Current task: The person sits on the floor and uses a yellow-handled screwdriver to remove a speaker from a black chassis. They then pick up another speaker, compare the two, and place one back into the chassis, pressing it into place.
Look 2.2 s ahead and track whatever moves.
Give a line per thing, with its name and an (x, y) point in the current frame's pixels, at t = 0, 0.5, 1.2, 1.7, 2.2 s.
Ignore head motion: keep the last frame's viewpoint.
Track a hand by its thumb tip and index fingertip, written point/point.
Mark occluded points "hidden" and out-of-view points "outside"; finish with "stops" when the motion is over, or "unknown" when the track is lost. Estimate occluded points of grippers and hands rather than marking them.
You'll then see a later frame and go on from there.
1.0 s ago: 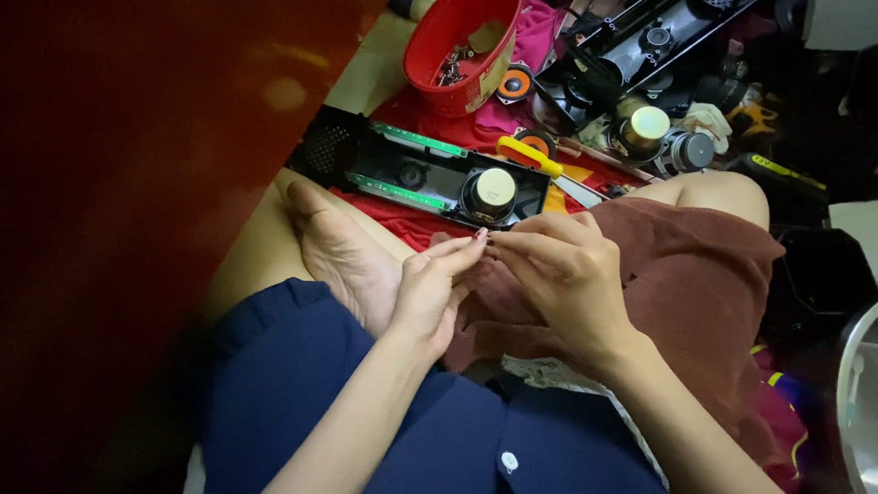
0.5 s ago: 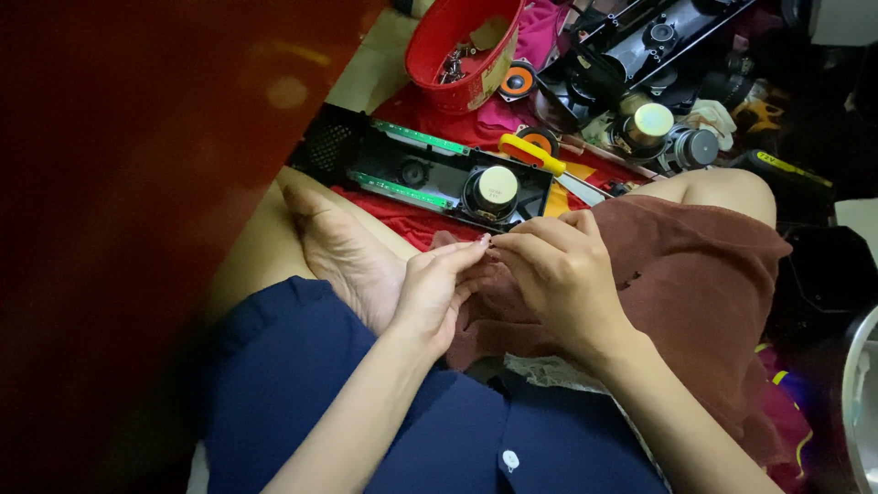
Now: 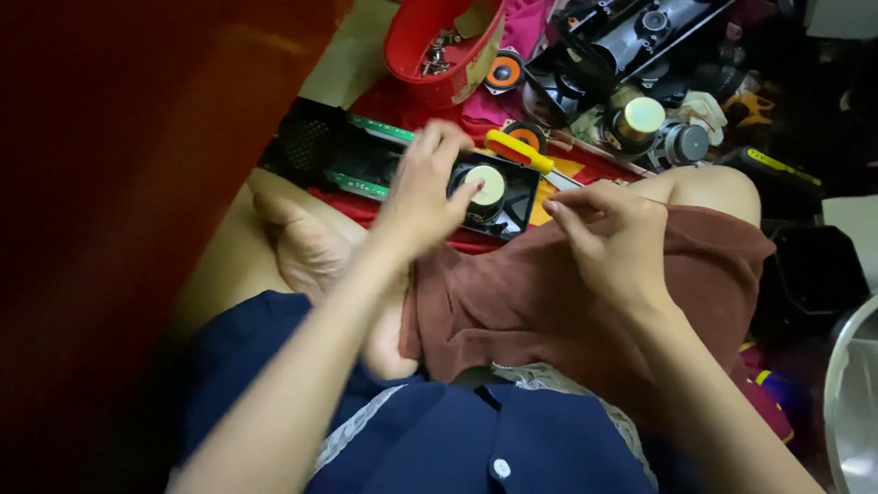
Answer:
small dark screw: (547, 199) (522, 183) (508, 197) (558, 172) (573, 176)
left hand: (477, 188)/(473, 150) (486, 209)/(478, 149) (477, 205)/(465, 163) (482, 220)/(484, 154) (482, 220)/(490, 169)
right hand: (551, 206)/(549, 199) (530, 181)/(532, 182) (517, 187)/(520, 188) (564, 175)/(566, 169) (576, 179)/(579, 173)

